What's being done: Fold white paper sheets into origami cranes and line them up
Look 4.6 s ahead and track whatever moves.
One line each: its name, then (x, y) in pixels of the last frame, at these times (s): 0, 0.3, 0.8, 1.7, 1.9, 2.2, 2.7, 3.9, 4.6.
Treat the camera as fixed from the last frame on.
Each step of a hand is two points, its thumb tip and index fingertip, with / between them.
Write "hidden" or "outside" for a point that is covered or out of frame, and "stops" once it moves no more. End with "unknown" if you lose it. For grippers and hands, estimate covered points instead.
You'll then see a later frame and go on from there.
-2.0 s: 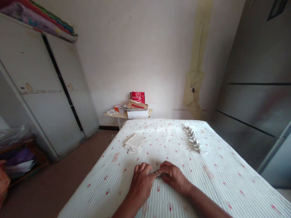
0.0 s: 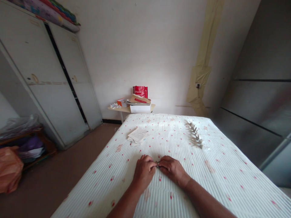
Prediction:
right hand: (160, 167)/(158, 168) (161, 166)/(158, 168) (161, 167)/(157, 168) (161, 164)/(159, 166) (161, 165)/(160, 164) stops

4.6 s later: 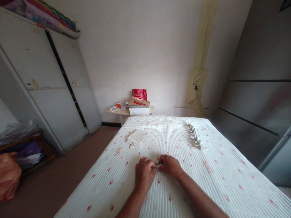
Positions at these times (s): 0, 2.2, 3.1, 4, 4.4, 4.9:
white folded paper crane: (158, 167) hidden (160, 171) stops
left hand: (154, 169)/(155, 169) (156, 165)/(154, 171) (158, 172)/(159, 178) (158, 173)/(158, 179) (156, 173)/(158, 178) (158, 178)/(161, 181)
right hand: (161, 168)/(160, 165) (159, 164)/(162, 171) (163, 172)/(165, 175) (166, 172)/(164, 178) (166, 172)/(163, 173) (166, 171)/(163, 173)

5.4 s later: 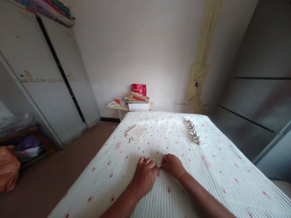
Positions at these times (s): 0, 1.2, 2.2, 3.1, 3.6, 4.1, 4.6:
left hand: (157, 172)/(159, 174) (159, 168)/(158, 172) (157, 172)/(163, 168) (155, 166)/(161, 169) (157, 169)/(159, 175) (155, 169)/(159, 173) (154, 167)/(157, 170)
right hand: (165, 165)/(163, 166) (168, 162)/(159, 158) (169, 165)/(161, 165) (164, 167)/(160, 169) (164, 170)/(162, 173) (165, 167)/(162, 172) (165, 165)/(163, 167)

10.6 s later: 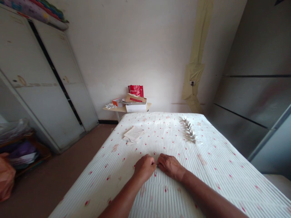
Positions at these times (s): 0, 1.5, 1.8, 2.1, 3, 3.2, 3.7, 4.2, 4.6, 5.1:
white folded paper crane: (156, 164) (157, 166) (158, 166) (158, 164) (158, 160) (157, 160) (158, 160) (158, 158) (154, 160) (153, 164)
left hand: (153, 164)/(154, 166) (152, 166)/(153, 168) (151, 166)/(154, 168) (151, 165)/(154, 166) (158, 161)/(155, 161) (157, 160)/(155, 162) (158, 160)/(156, 162) (157, 162)/(155, 162) (154, 161)/(152, 161) (152, 164)/(153, 163)
right hand: (159, 164)/(160, 166) (161, 165)/(161, 166) (164, 166)/(163, 166) (167, 163)/(162, 158) (158, 158)/(162, 160) (160, 158)/(161, 160) (158, 157)/(161, 159) (159, 159)/(161, 158) (162, 164)/(158, 150) (158, 162)/(156, 164)

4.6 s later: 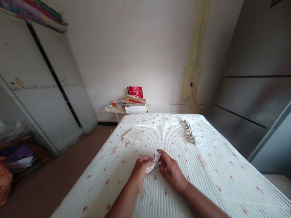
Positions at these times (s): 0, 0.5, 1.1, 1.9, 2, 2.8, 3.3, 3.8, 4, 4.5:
left hand: (153, 163)/(152, 164) (152, 166)/(153, 165) (153, 170)/(154, 166) (154, 163)/(153, 164) (155, 162)/(154, 164) (155, 164)/(156, 160) (153, 163)/(155, 163) (151, 166)/(154, 170) (150, 170)/(155, 169) (150, 174)/(157, 170)
right hand: (162, 166)/(157, 152) (158, 165)/(155, 167) (157, 166)/(156, 168) (157, 163)/(156, 166) (158, 164)/(157, 166) (160, 164)/(160, 168) (161, 165)/(160, 168) (159, 167)/(157, 168) (160, 175)/(157, 168) (165, 175)/(160, 167)

